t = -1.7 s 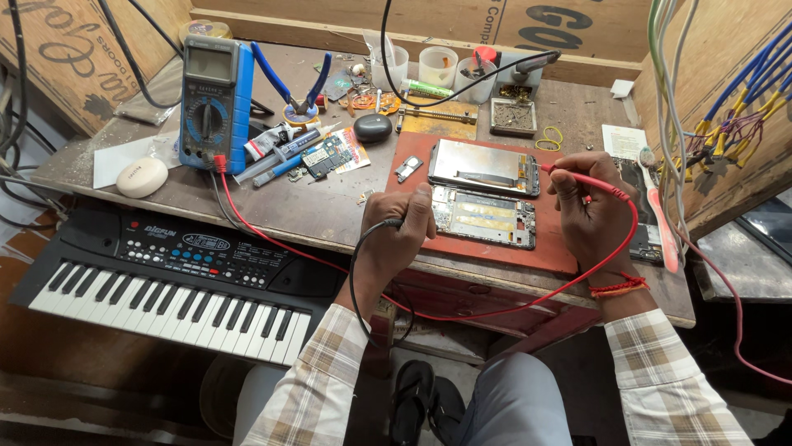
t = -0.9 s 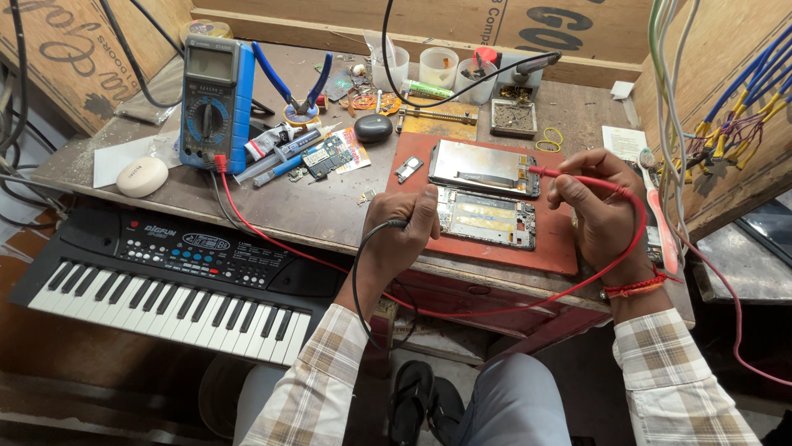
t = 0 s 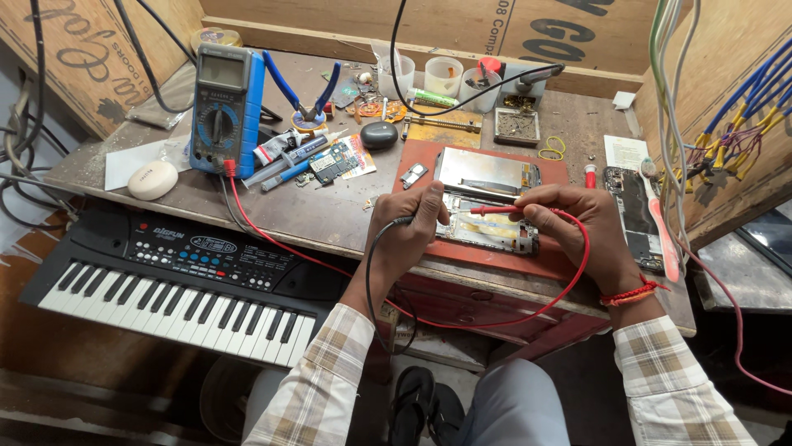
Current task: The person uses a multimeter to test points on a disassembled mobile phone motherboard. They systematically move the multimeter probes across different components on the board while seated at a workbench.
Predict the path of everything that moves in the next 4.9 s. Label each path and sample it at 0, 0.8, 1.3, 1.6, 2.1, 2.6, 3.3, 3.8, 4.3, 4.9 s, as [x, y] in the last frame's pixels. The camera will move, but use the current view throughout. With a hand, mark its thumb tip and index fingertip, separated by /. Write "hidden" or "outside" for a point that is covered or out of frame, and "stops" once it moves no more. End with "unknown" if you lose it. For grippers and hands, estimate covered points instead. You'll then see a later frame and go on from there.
red multimeter probe: [502, 209] [497, 212] [496, 211] [495, 211] [495, 212] [493, 215] [489, 216] [501, 207] [548, 170] [575, 176]
black multimeter probe: [410, 219] [415, 219] [412, 219] [398, 215] [399, 214] [401, 214] [402, 214] [402, 214] [380, 213] [368, 211]
left hand: [441, 183]/[444, 222] [446, 186]/[441, 222] [443, 185]/[442, 220] [422, 175]/[429, 215] [419, 171]/[425, 217] [423, 174]/[426, 219] [423, 175]/[427, 219] [422, 174]/[427, 218] [402, 169]/[411, 200] [379, 165]/[400, 185]
right hand: [530, 210]/[521, 205] [522, 214]/[513, 207] [521, 214]/[514, 207] [523, 215]/[516, 205] [523, 218]/[516, 206] [520, 221]/[512, 209] [515, 223]/[507, 211] [528, 212]/[521, 203] [556, 185]/[559, 171] [596, 169]/[588, 171]

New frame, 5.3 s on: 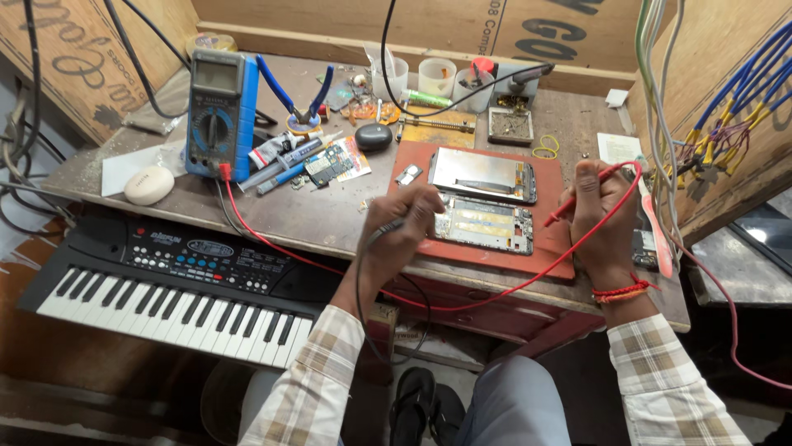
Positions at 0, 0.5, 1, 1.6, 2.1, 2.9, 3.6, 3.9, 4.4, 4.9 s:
red multimeter probe: [569, 203] [558, 201] [559, 204] [558, 207] [557, 208] [558, 211] [559, 219] [556, 214] [554, 213] [536, 209]
black multimeter probe: [398, 223] [416, 228] [410, 223] [412, 224] [412, 225] [413, 226] [417, 228] stops
left hand: [436, 193]/[443, 211] [456, 206]/[447, 220] [447, 194]/[441, 213] [447, 197]/[440, 215] [448, 197]/[441, 214] [450, 198]/[441, 215] [455, 204]/[446, 219] [457, 204]/[446, 220] [455, 204]/[445, 221] [461, 211]/[449, 226]
right hand: [585, 161]/[575, 195] [570, 165]/[564, 195] [577, 164]/[572, 195] [570, 164]/[565, 197] [568, 165]/[563, 199] [570, 167]/[562, 201] [570, 176]/[562, 206] [568, 172]/[560, 200] [565, 175]/[558, 203] [559, 188]/[543, 207]

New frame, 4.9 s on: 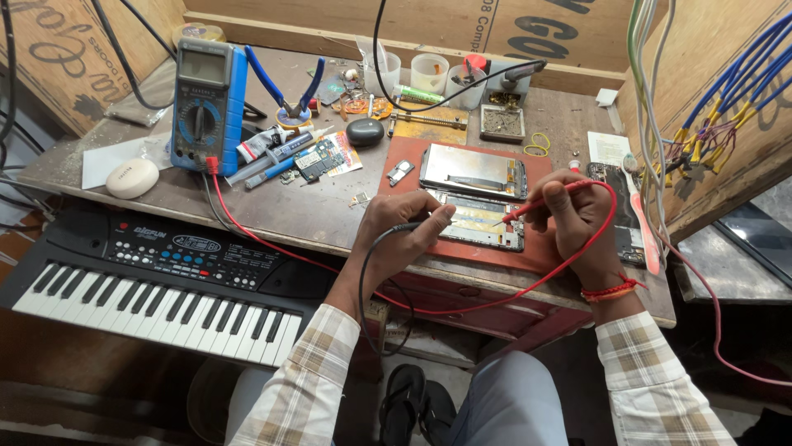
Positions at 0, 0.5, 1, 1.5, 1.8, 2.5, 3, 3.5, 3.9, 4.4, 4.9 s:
red multimeter probe: [527, 207] [519, 216] [518, 216] [518, 217] [521, 214] [525, 212] [527, 212] [531, 210] [526, 200] [504, 202] [514, 200]
left hand: [452, 208]/[440, 223] [448, 202]/[431, 225] [448, 206]/[426, 227] [448, 206]/[427, 230] [450, 208]/[426, 230] [446, 202]/[425, 224] [443, 197]/[420, 222] [442, 198]/[424, 223] [446, 198]/[423, 220] [452, 204]/[440, 213] [449, 202]/[438, 206]
right hand: [550, 185]/[534, 205] [531, 192]/[525, 212] [531, 192]/[524, 213] [533, 190]/[525, 212] [536, 186]/[530, 207] [544, 177]/[534, 205] [545, 177]/[537, 206] [550, 175]/[541, 203] [542, 178]/[534, 196] [516, 197]/[509, 198] [528, 185]/[522, 198]

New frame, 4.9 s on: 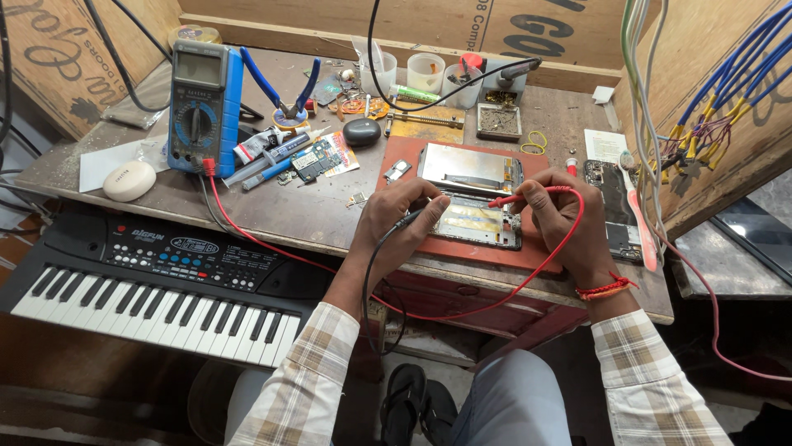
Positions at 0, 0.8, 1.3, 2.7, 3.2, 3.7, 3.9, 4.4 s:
red multimeter probe: [512, 198] [510, 199] [503, 200] [511, 201] [535, 199] [529, 187] [536, 174] [530, 174]
black multimeter probe: [413, 214] [416, 216] [417, 217] [416, 216] [412, 214] [406, 212] [399, 206] [409, 208]
right hand: [526, 183]/[520, 196] [521, 186]/[519, 195] [515, 194]/[512, 194] [524, 188]/[520, 198] [547, 173]/[539, 193] [535, 171]/[537, 181] [534, 170]/[549, 172] [539, 165]/[527, 173]

